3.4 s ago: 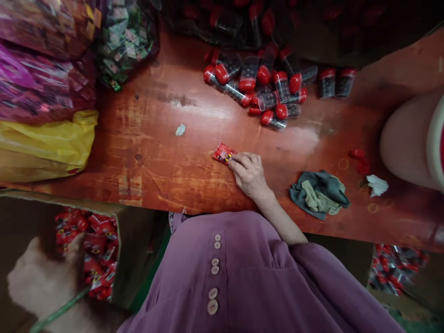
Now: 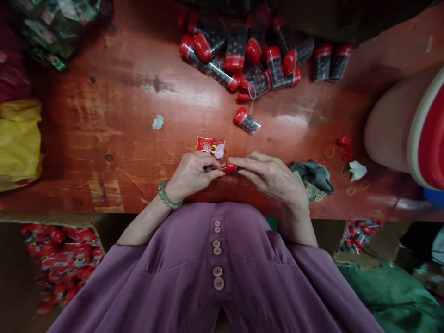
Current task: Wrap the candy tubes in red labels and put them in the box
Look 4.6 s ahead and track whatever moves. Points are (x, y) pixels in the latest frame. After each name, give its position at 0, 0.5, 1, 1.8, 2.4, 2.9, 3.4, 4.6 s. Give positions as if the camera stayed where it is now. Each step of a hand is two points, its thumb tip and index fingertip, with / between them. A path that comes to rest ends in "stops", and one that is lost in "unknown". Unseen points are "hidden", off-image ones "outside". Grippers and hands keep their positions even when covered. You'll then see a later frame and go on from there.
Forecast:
red-capped candy tube: (232, 168) (230, 174) (230, 173) (213, 158) (207, 160) hidden hidden hidden
red-capped candy tube: (341, 62) (341, 62) (341, 62) (341, 62) (341, 62) (341, 62) (316, 64) (271, 112)
red-capped candy tube: (322, 63) (322, 63) (322, 63) (322, 63) (322, 63) (322, 63) (299, 71) hidden
red label sleeve: (219, 167) (216, 172) (214, 171) (190, 145) (194, 156) hidden hidden hidden
left hand: (224, 172)/(223, 172) (228, 176)/(226, 178) (226, 175)/(227, 169) (207, 155)/(206, 152) (211, 164)/(211, 163) unknown
right hand: (238, 172)/(226, 159) (234, 180)/(218, 169) (229, 179)/(221, 173) (219, 168)/(210, 146) (205, 176)/(201, 154) (281, 89)/(281, 81) (311, 67)/(317, 58) (266, 121)/(273, 105)

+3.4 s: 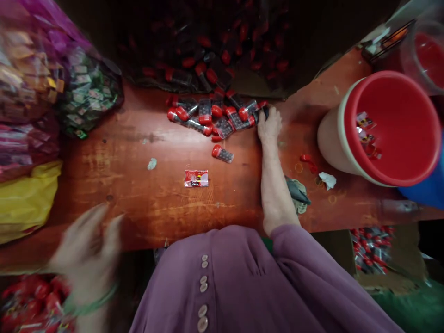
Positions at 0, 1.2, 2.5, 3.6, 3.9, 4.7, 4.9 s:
red-capped candy tube: (265, 111) (234, 148) (209, 187) (208, 203) (213, 208) (202, 198) (198, 193)
red label sleeve: (196, 179) (199, 179) (196, 194) (195, 200) (195, 206) (182, 201) (175, 192)
left hand: (125, 223)/(116, 205) (194, 183)/(198, 181) (198, 200)/(202, 201) (200, 207)/(198, 206) (203, 211)/(203, 210) (176, 202)/(184, 190) (185, 201)/(187, 198)
right hand: (262, 113)/(265, 107) (231, 154)/(236, 142) (214, 192)/(204, 184) (216, 206)/(203, 201) (217, 212)/(204, 207) (202, 203)/(195, 192) (195, 198)/(189, 185)

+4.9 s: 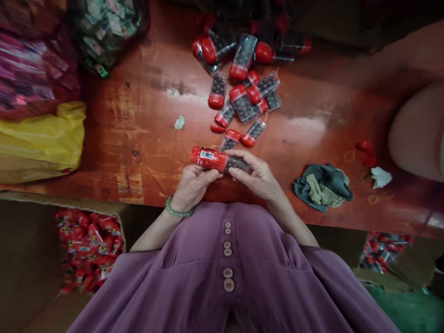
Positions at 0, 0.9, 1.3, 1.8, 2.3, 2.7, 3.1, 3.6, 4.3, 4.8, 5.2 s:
red-capped candy tube: (230, 142) (230, 142) (230, 142) (230, 142) (230, 142) (230, 142) (230, 142) (225, 142) (253, 138) (251, 164) (239, 172)
red-capped candy tube: (232, 164) (221, 158) (214, 157) (199, 174) (57, 254) hidden hidden hidden hidden hidden hidden
red-capped candy tube: (253, 133) (253, 133) (253, 133) (253, 133) (253, 133) (253, 133) (253, 133) (260, 125) (260, 129) stops
red label sleeve: (207, 157) (196, 149) (194, 148) (198, 171) (57, 254) hidden hidden hidden hidden hidden hidden
red label sleeve: hidden hidden hidden (225, 159) (222, 166) (220, 165) (223, 163) (223, 168) stops
left hand: (219, 170)/(218, 166) (213, 155)/(212, 154) (209, 153)/(215, 149) (209, 182)/(213, 176) (85, 250)/(78, 243) (199, 187)/(197, 175) (224, 171)/(225, 171) (223, 173)/(225, 172) (218, 166)/(220, 168) (222, 173)/(222, 173) (224, 176)/(224, 175)
right hand: (228, 169)/(222, 153) (225, 165)/(220, 153) (219, 165)/(216, 148) (204, 199)/(207, 179) (232, 178)/(232, 165) (231, 172)/(227, 171) (230, 161)/(228, 158) (219, 144)/(227, 128) (249, 140)/(249, 115) (248, 173)/(247, 152) (240, 182)/(231, 167)

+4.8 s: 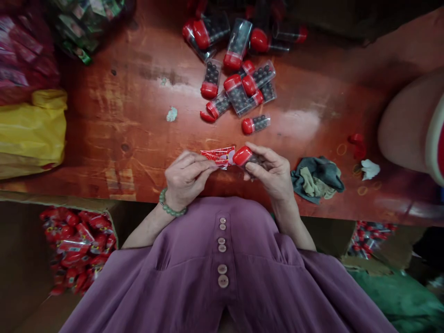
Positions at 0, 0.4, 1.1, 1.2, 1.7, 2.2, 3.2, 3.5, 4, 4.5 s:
red-capped candy tube: (247, 157) (234, 165) (234, 178) (233, 177) (232, 169) (224, 165) (216, 158) (208, 158) hidden hidden
red label sleeve: (219, 158) (217, 161) (215, 177) (214, 176) (210, 167) (203, 157) (199, 149) (197, 153) hidden hidden
left hand: (217, 166)/(217, 167) (219, 170)/(219, 169) (223, 181)/(226, 182) (224, 180)/(226, 180) (217, 174)/(217, 171) (217, 161)/(213, 164) (214, 155)/(213, 155) (207, 158)/(208, 158) unknown
right hand: (244, 165)/(242, 144) (236, 175)/(226, 160) (232, 184)/(217, 176) (229, 184)/(218, 177) (226, 174)/(221, 166) (219, 166)/(216, 157) (219, 165)/(218, 156) (211, 170)/(217, 156) (184, 173)/(192, 164) (208, 114)/(203, 117)

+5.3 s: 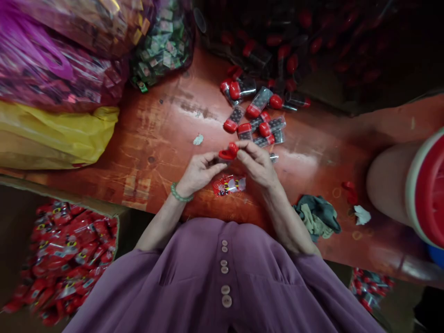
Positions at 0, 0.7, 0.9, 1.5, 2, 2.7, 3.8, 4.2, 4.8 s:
red-capped candy tube: (228, 154) (205, 167) (205, 157) (213, 165) (224, 173) (232, 175) (289, 179) (280, 187) (271, 190)
red-capped candy tube: (233, 119) (233, 119) (216, 115) (208, 115) stops
left hand: (229, 167)/(232, 161) (207, 175)/(211, 170) (209, 167)/(210, 162) (220, 170)/(223, 163) (207, 150)/(231, 177) (228, 136)/(253, 166) (261, 217)/(274, 190) (259, 228)/(247, 222) (233, 193)/(232, 189)
right hand: (238, 153)/(230, 149) (238, 143)/(242, 127) (221, 140)/(218, 126) (202, 188)/(204, 141) (211, 185)/(218, 152) (220, 183)/(226, 157) (281, 196)/(289, 158) (282, 182)/(278, 170) (269, 188)/(269, 175)

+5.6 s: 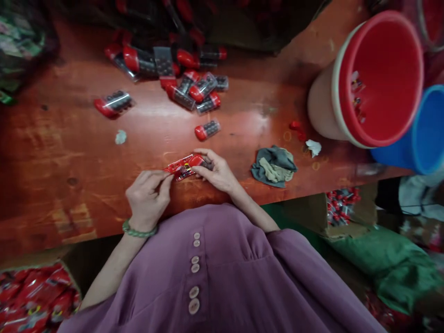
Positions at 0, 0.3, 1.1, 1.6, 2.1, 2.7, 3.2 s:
red-capped candy tube: (202, 162) (209, 164) (201, 189) (201, 183) (201, 179) (171, 169) (166, 166)
red label sleeve: (182, 166) (181, 167) (175, 172) (179, 173) (183, 167) (144, 166) (132, 159)
left hand: (172, 175)/(173, 177) (183, 175)/(178, 178) (181, 184)/(186, 184) (186, 184)/(192, 181) (193, 183)/(199, 175) (164, 168)/(168, 167) (150, 162)/(156, 161)
right hand: (192, 167)/(192, 153) (202, 166)/(203, 157) (194, 186)/(188, 169) (193, 177)/(192, 175) (191, 168)/(192, 170) (169, 167)/(166, 164) (174, 172)/(167, 164)

